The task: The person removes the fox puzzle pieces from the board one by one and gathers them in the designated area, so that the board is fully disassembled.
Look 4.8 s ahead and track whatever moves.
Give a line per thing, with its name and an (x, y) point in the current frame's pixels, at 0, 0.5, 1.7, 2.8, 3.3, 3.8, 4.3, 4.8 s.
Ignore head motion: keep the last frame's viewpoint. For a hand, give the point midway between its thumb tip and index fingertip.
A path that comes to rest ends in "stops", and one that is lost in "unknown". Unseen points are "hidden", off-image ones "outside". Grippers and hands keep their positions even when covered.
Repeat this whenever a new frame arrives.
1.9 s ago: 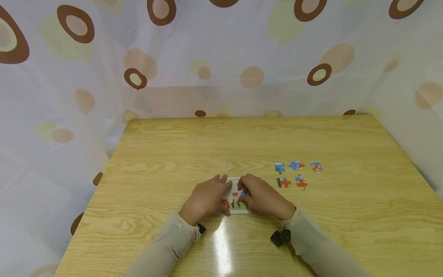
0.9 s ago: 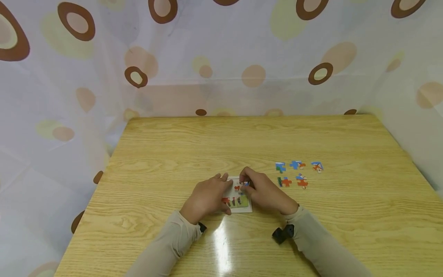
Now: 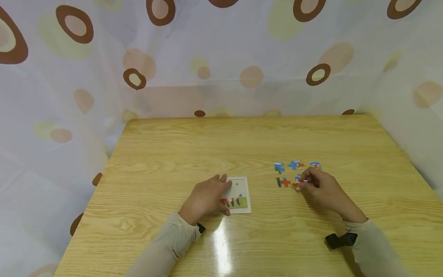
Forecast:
white square puzzle board: (233, 195) (233, 195) (237, 193) (243, 193) stops
blue, white and orange puzzle piece: (300, 185) (317, 180) stops
orange and green corner puzzle piece: hidden hidden (226, 201) (232, 202) (233, 201) (234, 201) (237, 198) (272, 196)
right hand: (300, 181) (318, 175) (311, 177) (236, 197) (237, 196) (238, 195) (241, 190) (273, 188)

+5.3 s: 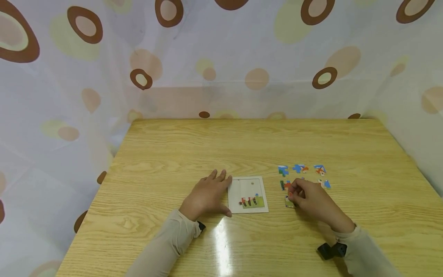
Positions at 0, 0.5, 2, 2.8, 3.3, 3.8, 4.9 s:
green puzzle piece with fox legs: (248, 202) (248, 202) (245, 202) (246, 203) (246, 202) (246, 202) (295, 193)
right hand: (291, 194) (290, 192) (249, 200) (253, 201) (252, 199) (251, 200) (296, 188)

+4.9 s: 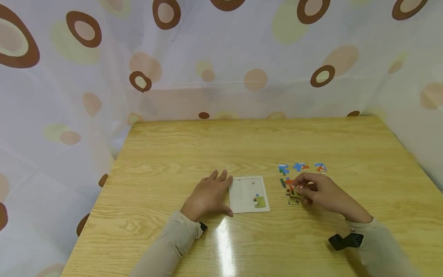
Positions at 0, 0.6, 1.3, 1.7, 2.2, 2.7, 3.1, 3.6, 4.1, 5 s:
green puzzle piece with fox legs: (294, 192) (309, 197) stops
green corner puzzle piece with blue tab: (260, 202) (260, 202) (260, 202) (260, 202) (260, 202) (259, 201) (259, 202) (259, 202) (269, 200) (319, 194)
right hand: (296, 187) (313, 191) (311, 192) (295, 182) (270, 187) (262, 197) (264, 200) (263, 197) (271, 193) (321, 187)

